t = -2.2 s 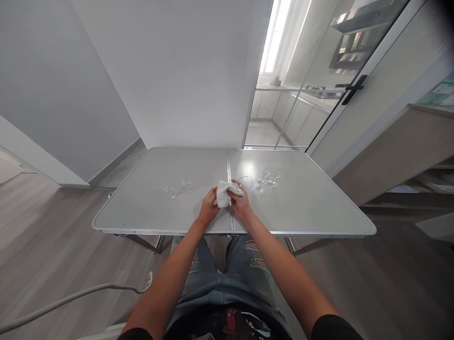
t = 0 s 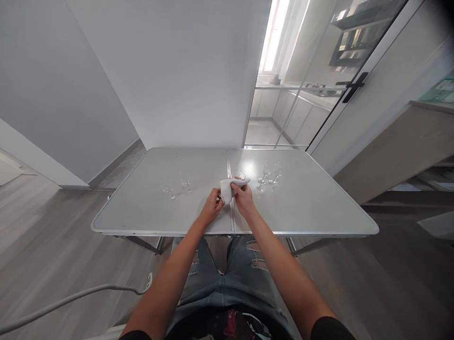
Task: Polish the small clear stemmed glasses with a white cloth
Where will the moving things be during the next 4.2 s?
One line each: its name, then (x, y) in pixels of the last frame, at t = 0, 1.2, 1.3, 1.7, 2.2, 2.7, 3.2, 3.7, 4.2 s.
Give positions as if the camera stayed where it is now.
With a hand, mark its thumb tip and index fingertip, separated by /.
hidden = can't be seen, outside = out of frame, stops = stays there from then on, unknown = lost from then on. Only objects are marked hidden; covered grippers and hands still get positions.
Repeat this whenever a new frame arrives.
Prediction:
white cloth: (228, 189) (225, 192) (224, 193) (237, 190) (230, 179) (232, 186) (222, 194) (218, 199) (220, 194)
small clear stemmed glass: (234, 181) (230, 181) (230, 181) (228, 186) (225, 184) (214, 188) (203, 196) stops
left hand: (224, 198)/(225, 195) (224, 198)/(223, 191) (225, 199)/(225, 192) (225, 199)/(227, 194) (224, 198)/(226, 194) (219, 195)/(220, 194) (214, 193)/(214, 190) (213, 193)/(215, 191) (215, 194)/(216, 194)
right hand: (235, 184)/(236, 179) (227, 188)/(227, 185) (225, 190)/(227, 186) (242, 183)/(239, 183) (234, 180)/(233, 177) (234, 183)/(231, 183) (225, 192)/(223, 190) (221, 197)/(221, 196) (224, 193)/(224, 194)

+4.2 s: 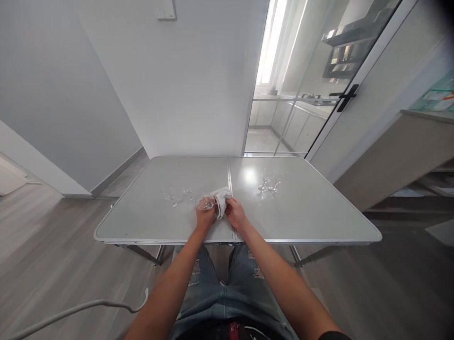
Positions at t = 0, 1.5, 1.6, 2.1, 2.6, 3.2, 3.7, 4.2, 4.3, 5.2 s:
white cloth: (221, 201) (221, 204) (220, 206) (221, 202) (224, 202) (230, 212) (226, 218) (242, 213) (266, 209) (290, 198)
small clear stemmed glass: (206, 204) (204, 201) (204, 201) (205, 202) (204, 201) (204, 194) (220, 196) (243, 193) (268, 189) (291, 187)
left hand: (216, 201)/(217, 201) (213, 199)/(214, 199) (213, 199)/(214, 198) (214, 199)/(216, 199) (214, 198)/(215, 198) (210, 196)/(214, 197) (219, 201)/(223, 201) (223, 201)/(221, 195) (220, 200)/(220, 198) (225, 203)/(221, 211)
right hand: (225, 200)/(225, 201) (225, 202)/(223, 203) (225, 204)/(225, 205) (227, 201)/(225, 200) (228, 201)/(228, 202) (235, 198)/(230, 202) (220, 202)/(219, 196) (240, 197)/(241, 195) (266, 193)/(267, 191) (286, 185)/(289, 184)

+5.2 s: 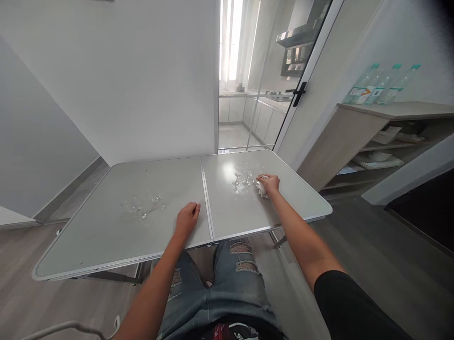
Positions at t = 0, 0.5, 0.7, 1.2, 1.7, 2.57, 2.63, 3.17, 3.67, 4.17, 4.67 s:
white cloth: (261, 190) (260, 190) (261, 196) (262, 236) (254, 238) (206, 202) (207, 200) (203, 191) (201, 196) stops
small clear stemmed glass: (157, 201) (157, 201) (157, 201) (157, 201) (162, 196) (191, 193) (191, 193) (196, 195) (198, 198) stops
left hand: (199, 206)/(196, 215) (198, 206)/(195, 215) (184, 205)/(186, 212) (169, 209)/(157, 205) (165, 199)/(163, 196) (189, 200)/(188, 193) (189, 200)/(188, 193) (192, 202)/(191, 194) (193, 203)/(195, 196) (196, 205)/(193, 205) (194, 203)/(191, 205)
right hand: (256, 178)/(259, 176) (256, 179)/(261, 177) (258, 181)/(264, 184) (254, 220)/(258, 221) (250, 220)/(249, 219) (211, 190)/(212, 186) (212, 188)/(214, 186) (207, 191)/(212, 193) (206, 191)/(207, 192) stops

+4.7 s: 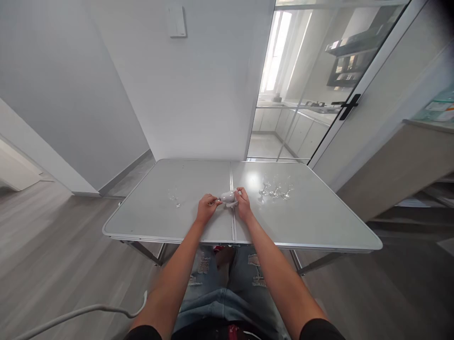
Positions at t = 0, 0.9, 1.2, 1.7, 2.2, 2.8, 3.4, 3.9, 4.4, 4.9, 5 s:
right hand: (236, 191)/(236, 193) (235, 191)/(238, 193) (236, 197)/(241, 197) (239, 201)/(243, 199) (237, 203)/(240, 202) (242, 205)/(239, 208) (239, 195)/(242, 195) (245, 204)/(242, 210) (240, 199)/(242, 197) (237, 196)/(241, 195) (239, 198)/(242, 199)

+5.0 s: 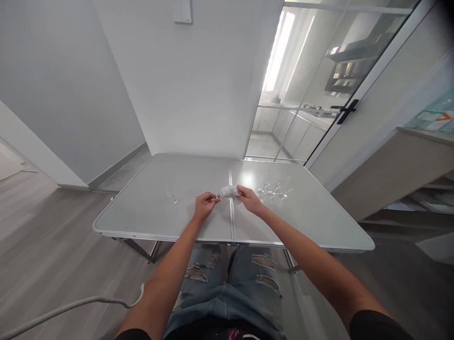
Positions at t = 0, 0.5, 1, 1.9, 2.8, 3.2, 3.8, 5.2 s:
right hand: (239, 197)/(242, 198) (242, 200)/(242, 203) (241, 194)/(241, 190) (241, 205)/(241, 201) (235, 192)/(233, 187) (233, 191)/(232, 186) (244, 186)/(230, 184) (234, 184)/(230, 189)

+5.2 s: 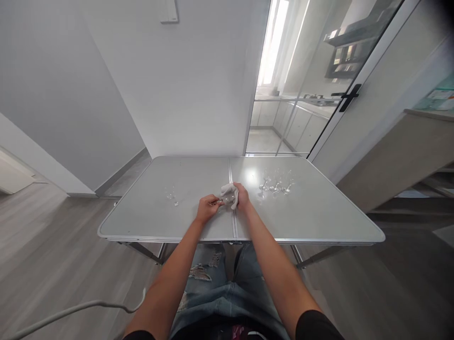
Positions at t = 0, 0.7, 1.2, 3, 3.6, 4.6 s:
small clear stemmed glass: (226, 199) (220, 194) (228, 198) (221, 187) (225, 190) (232, 190)
left hand: (224, 202)/(221, 204) (218, 197)/(216, 201) (223, 202)/(220, 204) (217, 195)/(217, 194) (224, 202)/(218, 194) (222, 203)/(226, 194)
right hand: (233, 182)/(229, 187) (221, 194)/(215, 191) unknown

